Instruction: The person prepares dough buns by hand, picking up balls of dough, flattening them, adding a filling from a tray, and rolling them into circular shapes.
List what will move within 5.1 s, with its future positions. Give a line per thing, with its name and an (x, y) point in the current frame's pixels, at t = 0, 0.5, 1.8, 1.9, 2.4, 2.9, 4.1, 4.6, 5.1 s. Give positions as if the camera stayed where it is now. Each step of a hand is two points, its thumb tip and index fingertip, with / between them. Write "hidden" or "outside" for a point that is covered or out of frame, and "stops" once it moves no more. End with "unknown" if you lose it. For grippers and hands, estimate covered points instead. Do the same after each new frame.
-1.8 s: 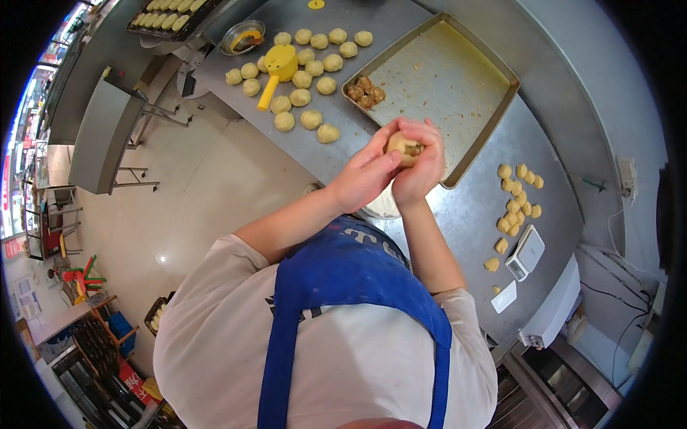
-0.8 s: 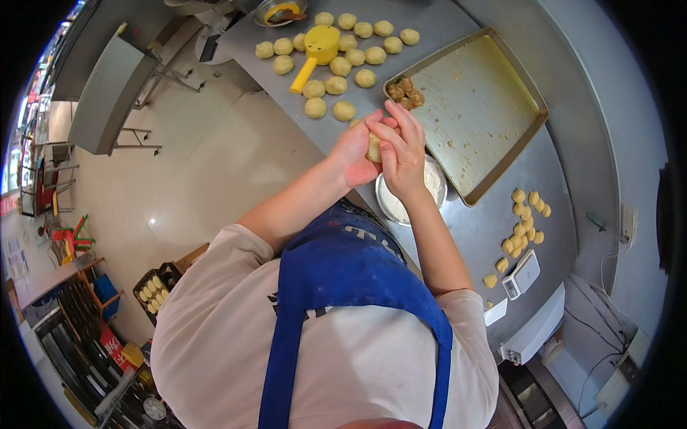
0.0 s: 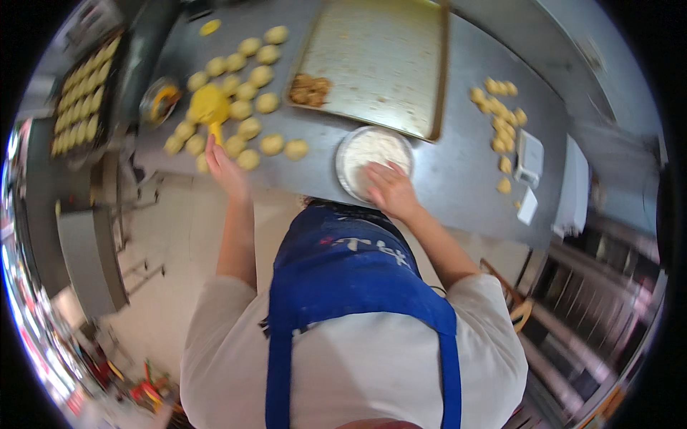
pale yellow dough bun: (477, 95) hidden (381, 190) (377, 194) (313, 164) (308, 173) (389, 133) (390, 142) (392, 129)
brown filling ball: hidden hidden hidden hidden hidden (333, 93) (390, 146) (395, 158) (399, 140)
left hand: (214, 145)/(217, 135) (347, 148)/(367, 151) (344, 123)/(395, 124) (341, 132)/(389, 130) (273, 159)/(307, 135) (297, 162)/(304, 154) (384, 132)/(394, 120) (386, 137)/(397, 121) (392, 126)/(399, 102)
right hand: (370, 192)/(369, 173) (462, 96)/(467, 87) (364, 152)/(357, 132) (364, 158)/(354, 140) (329, 158)/(325, 149) (343, 100)/(335, 79) (401, 136)/(385, 116) (399, 130)/(379, 117) (403, 115)/(381, 106)

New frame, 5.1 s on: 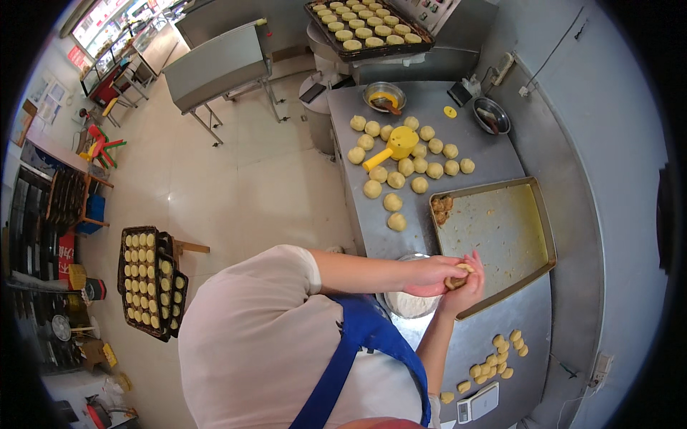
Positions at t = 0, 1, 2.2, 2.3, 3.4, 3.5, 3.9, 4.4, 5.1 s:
pale yellow dough bun: (458, 276) (461, 259) (455, 266) (449, 273) (416, 235) (417, 234) (442, 124) (443, 133) (443, 133)
pale yellow dough bun: (498, 340) (498, 340) (498, 340) (498, 340) (498, 340) (498, 340) (498, 340) (498, 340) (511, 336)
brown filling ball: (456, 282) (462, 261) (457, 271) (451, 276) hidden hidden hidden hidden hidden
left hand: (465, 270)/(480, 267) (465, 265)/(473, 249) (445, 271)/(460, 247) (441, 273)/(457, 255) (429, 214)/(436, 222) (429, 214)/(437, 223) (456, 120)/(451, 116) (447, 252)/(447, 278) (422, 275)/(424, 286)
right hand: (474, 273)/(470, 259) (475, 266)/(465, 252) (469, 276)/(459, 260) (465, 274)/(453, 259) (426, 236)/(428, 221) (429, 231)/(428, 219) (405, 288)/(422, 283) (418, 280)/(426, 272) (508, 339)/(508, 342)

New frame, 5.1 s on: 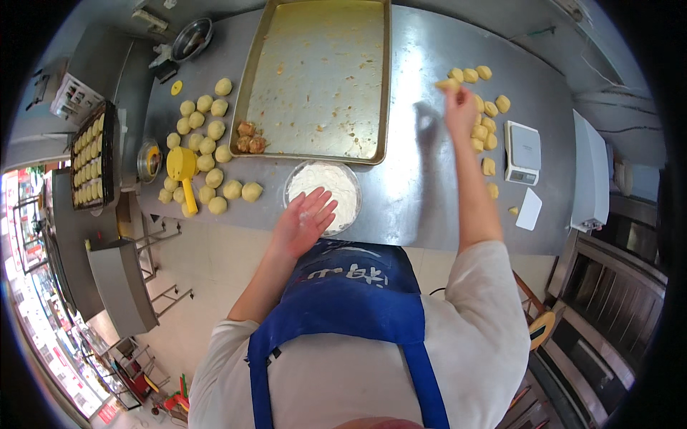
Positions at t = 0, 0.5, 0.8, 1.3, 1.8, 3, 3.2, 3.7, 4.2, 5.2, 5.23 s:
pale yellow dough bun: (447, 85) (304, 242) (277, 243) (239, 245) (245, 210) (262, 163) (282, 177) (279, 189) (273, 219) (245, 209) (244, 209)
brown filling ball: (246, 129) (246, 129) (246, 129) (246, 129) (252, 127) (276, 157) (293, 174) (287, 184) (284, 214) (259, 202) (259, 202)
left hand: (303, 194)/(322, 189) (278, 191)/(335, 174) (242, 198)/(299, 159) (206, 212)/(257, 189) (241, 204)/(250, 196) (260, 150)/(273, 141) (273, 169)/(291, 158) (270, 179)/(285, 166) (268, 209)/(283, 186) (259, 202)/(251, 169) (261, 203)/(256, 170)
right hand: (449, 90)/(455, 90) (290, 240)/(288, 191) (263, 230)/(258, 199) (251, 232)/(238, 218) (248, 131)/(252, 121) (270, 169)/(263, 133) (288, 196)/(280, 146) (278, 197)/(275, 166) (283, 207)/(268, 189) (254, 199)/(244, 196) (254, 199)/(246, 197)

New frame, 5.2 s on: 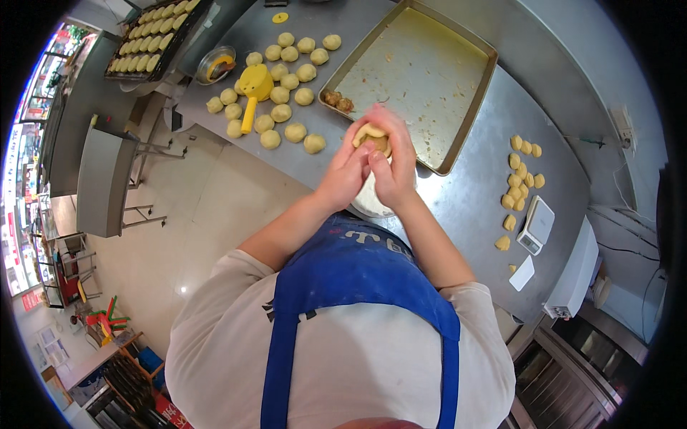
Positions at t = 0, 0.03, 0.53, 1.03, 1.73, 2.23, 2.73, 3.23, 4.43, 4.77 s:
pale yellow dough bun: (371, 139) (369, 139) (374, 149) hidden hidden (333, 142) (307, 140) (284, 140) (198, 105) (198, 105)
left hand: (370, 144)/(373, 114) (370, 145)/(375, 117) (377, 151)/(385, 126) (384, 153)/(391, 122) (333, 122)/(363, 126) (307, 114)/(329, 116) (274, 121)/(292, 119) (267, 116)/(293, 122) (370, 140)/(390, 151) (358, 160)/(377, 164)
right hand: (382, 136)/(373, 130) (382, 137)/(372, 131) (388, 143)/(377, 140) (394, 147)/(379, 141) (344, 164)/(337, 141) (328, 139)/(322, 116) (274, 146)/(264, 128) (264, 140)/(271, 115) (473, 149)/(474, 145) (510, 138)/(511, 136)

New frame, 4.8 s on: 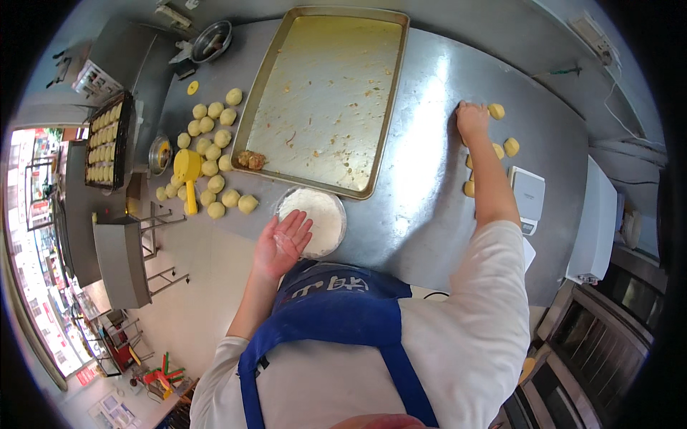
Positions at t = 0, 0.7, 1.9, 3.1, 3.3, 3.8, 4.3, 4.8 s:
pale yellow dough bun: (468, 108) (307, 225) (251, 254) (243, 223) (249, 217) (277, 211) (263, 214) (259, 229)
brown filling ball: (257, 162) (257, 162) (257, 162) (286, 143) (298, 133) (288, 202) (275, 206) (275, 230)
left hand: (276, 217)/(298, 211) (262, 211)/(273, 205) (233, 205)/(262, 202) (240, 211)/(250, 201) (247, 205)/(258, 196) (272, 201)/(285, 190) (265, 199)/(278, 188) (263, 215)/(276, 204)
right hand: (463, 110)/(465, 107) (310, 227)/(313, 220) (227, 200)/(228, 207) (284, 145)/(287, 134) (298, 134)/(299, 130) (282, 211)/(283, 183) (270, 212)/(271, 185) (269, 212)/(265, 197)

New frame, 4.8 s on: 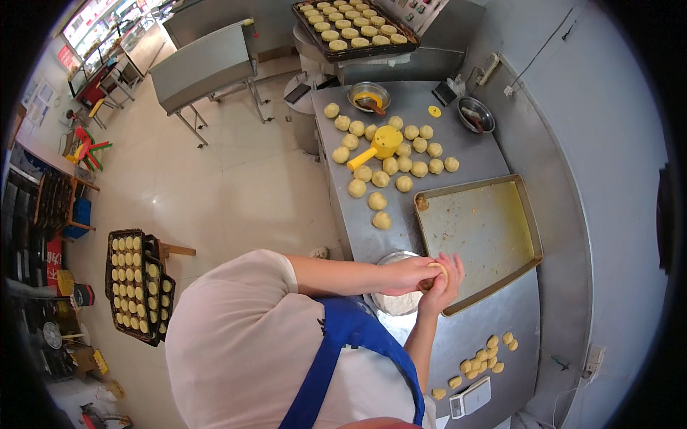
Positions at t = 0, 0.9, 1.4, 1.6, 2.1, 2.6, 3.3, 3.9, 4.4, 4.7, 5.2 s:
pale yellow dough bun: (435, 275) (451, 266) (447, 259) (448, 264) (451, 276) (427, 254) (409, 227) (463, 171) (456, 218) (452, 219) (459, 163)
brown filling ball: (428, 282) (451, 267) hidden hidden hidden hidden hidden hidden hidden hidden hidden
left hand: (440, 271)/(451, 275) (447, 265)/(459, 258) (446, 269)/(459, 251) (445, 273)/(459, 260) (445, 279)/(460, 261) (431, 220)/(449, 247) (419, 214)/(424, 224) (471, 157)/(481, 174) (468, 208)/(474, 231) (464, 211)/(468, 235) (466, 157)/(465, 162)
right hand: (447, 275)/(444, 261) (458, 272)/(454, 255) (461, 269)/(454, 249) (456, 272)/(448, 256) (460, 274)/(450, 266) (426, 259)/(443, 242) (414, 227)/(420, 212) (403, 289)/(419, 284) (453, 228)/(463, 227) (453, 228)/(460, 229) (416, 271)/(434, 268)

